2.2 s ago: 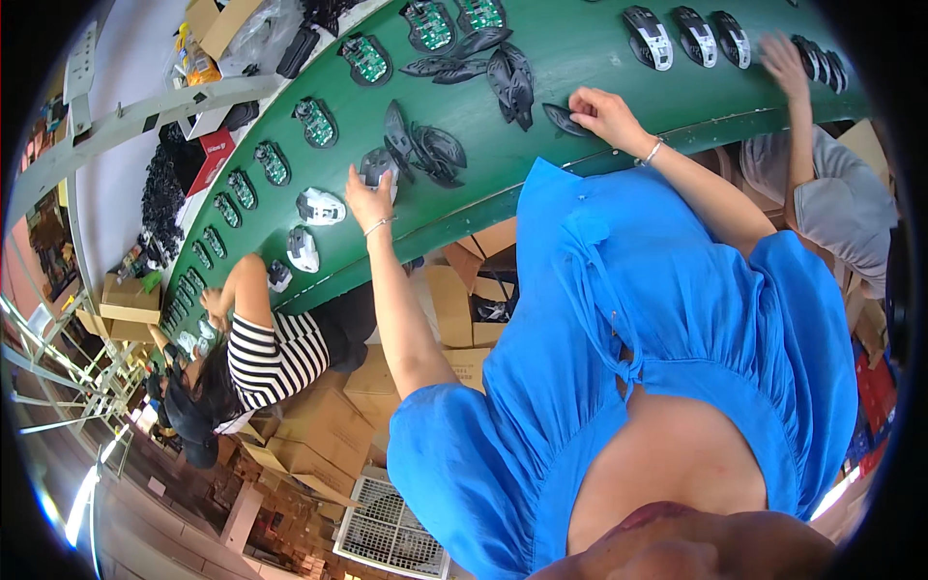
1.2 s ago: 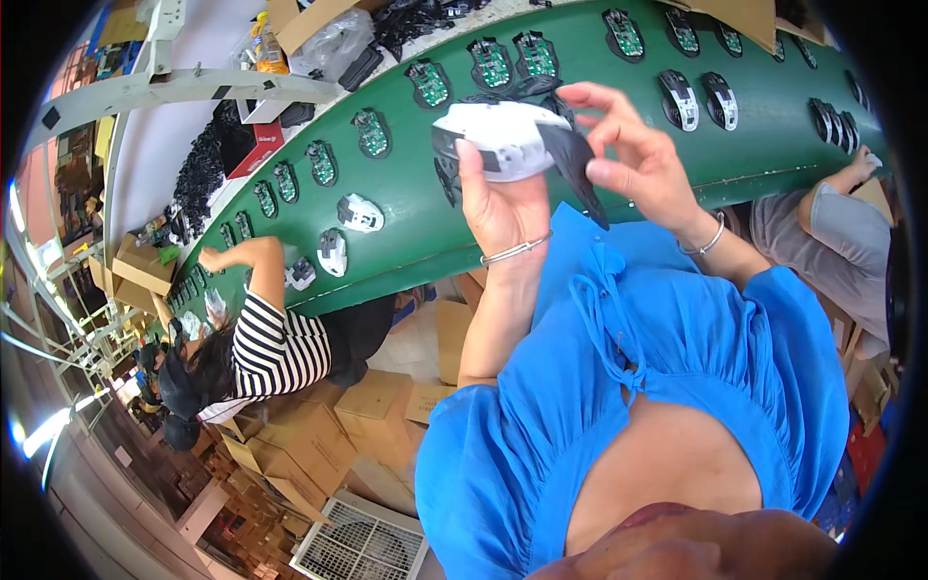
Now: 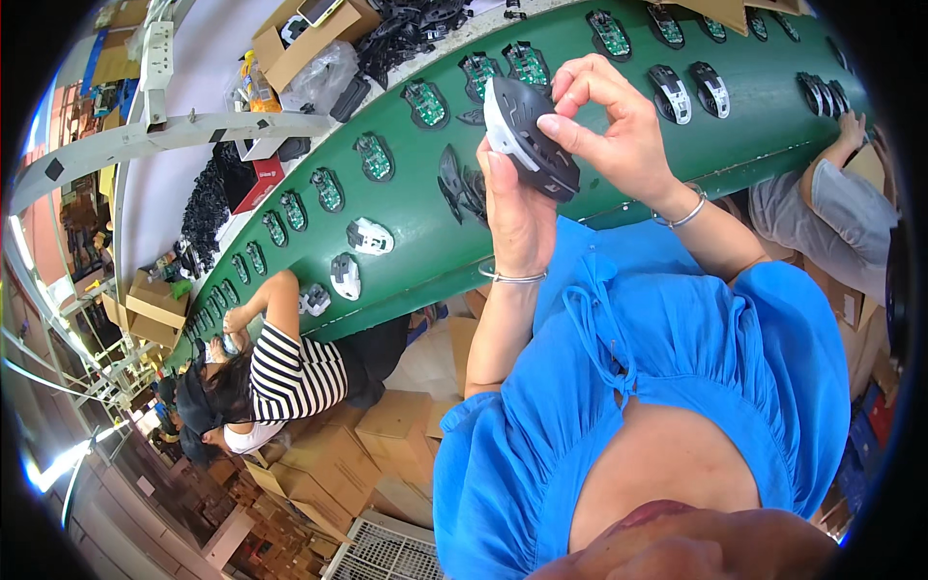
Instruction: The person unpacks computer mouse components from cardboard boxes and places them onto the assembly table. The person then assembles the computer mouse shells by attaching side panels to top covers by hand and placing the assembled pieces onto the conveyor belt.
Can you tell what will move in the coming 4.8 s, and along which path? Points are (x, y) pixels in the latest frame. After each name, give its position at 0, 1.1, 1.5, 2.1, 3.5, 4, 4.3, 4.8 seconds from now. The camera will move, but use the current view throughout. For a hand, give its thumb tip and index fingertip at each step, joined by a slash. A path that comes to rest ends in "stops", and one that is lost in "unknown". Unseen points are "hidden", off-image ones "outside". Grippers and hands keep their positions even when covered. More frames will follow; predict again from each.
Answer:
white mouse top shell: (513, 133) (511, 133) (507, 134) (541, 155) (569, 183) (563, 192) (568, 191) (734, 92)
black mouse side panel: (539, 136) (546, 138) (547, 142) (566, 165) (579, 210) (578, 209) (575, 205) hidden
left hand: (488, 151)/(513, 116) (482, 162)/(511, 112) (589, 192)/(495, 118) (577, 209)/(527, 135) (580, 222)/(555, 171) (571, 240)/(553, 194) (564, 230)/(556, 194) (579, 146)/(569, 116)
right hand: (548, 126)/(567, 121) (558, 132)/(584, 131) (559, 135)/(586, 133) (558, 169)/(512, 98) (591, 194)/(556, 152) (588, 218)/(559, 181) (576, 213)/(567, 190) (717, 83)/(747, 97)

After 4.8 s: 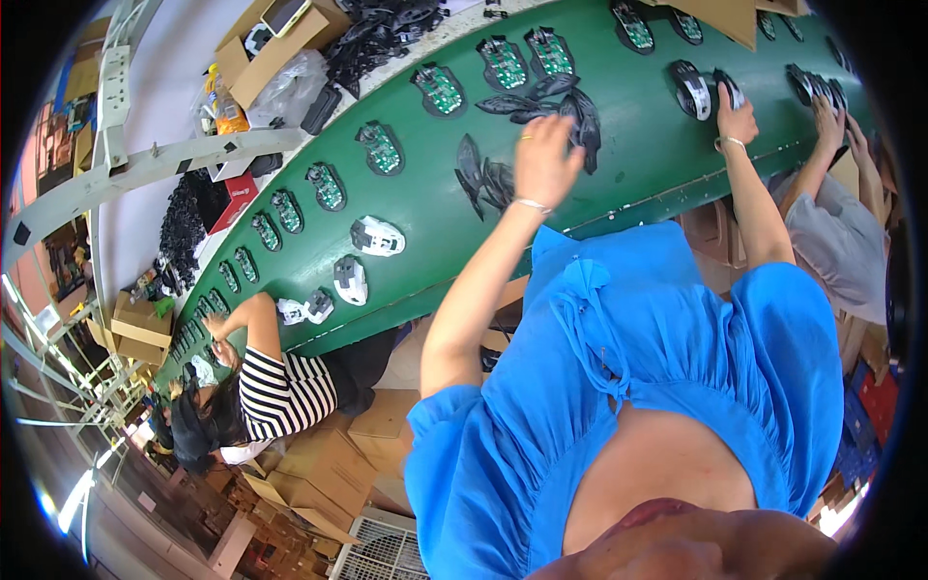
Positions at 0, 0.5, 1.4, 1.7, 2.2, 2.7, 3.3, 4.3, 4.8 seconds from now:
white mouse top shell: hidden hidden hidden hidden hidden hidden hidden (448, 190) (458, 243)
black mouse side panel: hidden hidden hidden hidden hidden hidden (495, 115) (513, 178) (481, 263)
pair of white mouse shells: hidden hidden outside (371, 52) (317, 256) (317, 264) stops
bunch of black side panels: (484, 177) (484, 177) (354, 224) (350, 221) (357, 207) stops
pile of black side panels: (554, 107) (532, 120) (477, 172) stops
left hand: (577, 154)/(566, 123) (572, 165)/(574, 121) (376, 237)/(350, 222) (378, 233)/(339, 235) (406, 274)/(375, 286) (421, 125)/(397, 104) outside (402, 166)/(444, 145) (383, 223)/(474, 186)
right hand: (713, 82)/(741, 95) (621, 106)/(627, 74) outside outside (322, 240)/(321, 228) (470, 67)/(465, 61) (512, 120)/(499, 105) (540, 173)/(517, 169) (528, 259)/(477, 260)

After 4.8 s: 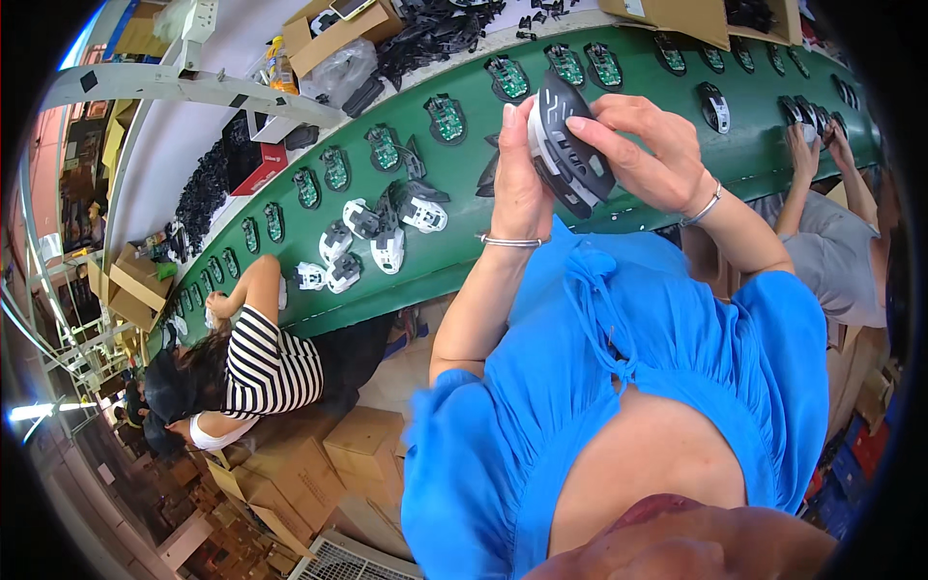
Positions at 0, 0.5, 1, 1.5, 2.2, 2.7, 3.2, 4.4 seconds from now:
white mouse top shell: (545, 145) (528, 144) (535, 151) (545, 169) (546, 145) (538, 181) (651, 108) (603, 100)
black mouse side panel: (576, 142) (558, 154) (566, 167) (567, 190) (557, 165) (544, 194) hidden hidden
white mouse top shell: (423, 210) (423, 210) (423, 210) (423, 210) (423, 210) (423, 210) (429, 206) (472, 178)
left hand: (488, 105)/(561, 106) (490, 122)/(526, 98) (561, 171)/(511, 112) (559, 218)/(522, 142) (543, 209)/(540, 174) (531, 217)/(529, 204) (434, 236)/(433, 213) (455, 174)/(480, 165)
right hand: (610, 153)/(580, 125) (595, 169)/(565, 145) (567, 177)/(557, 138) (566, 208)/(526, 136) (562, 155)/(541, 137) (550, 200)/(542, 184) (631, 114)/(662, 108) (513, 159)/(504, 159)

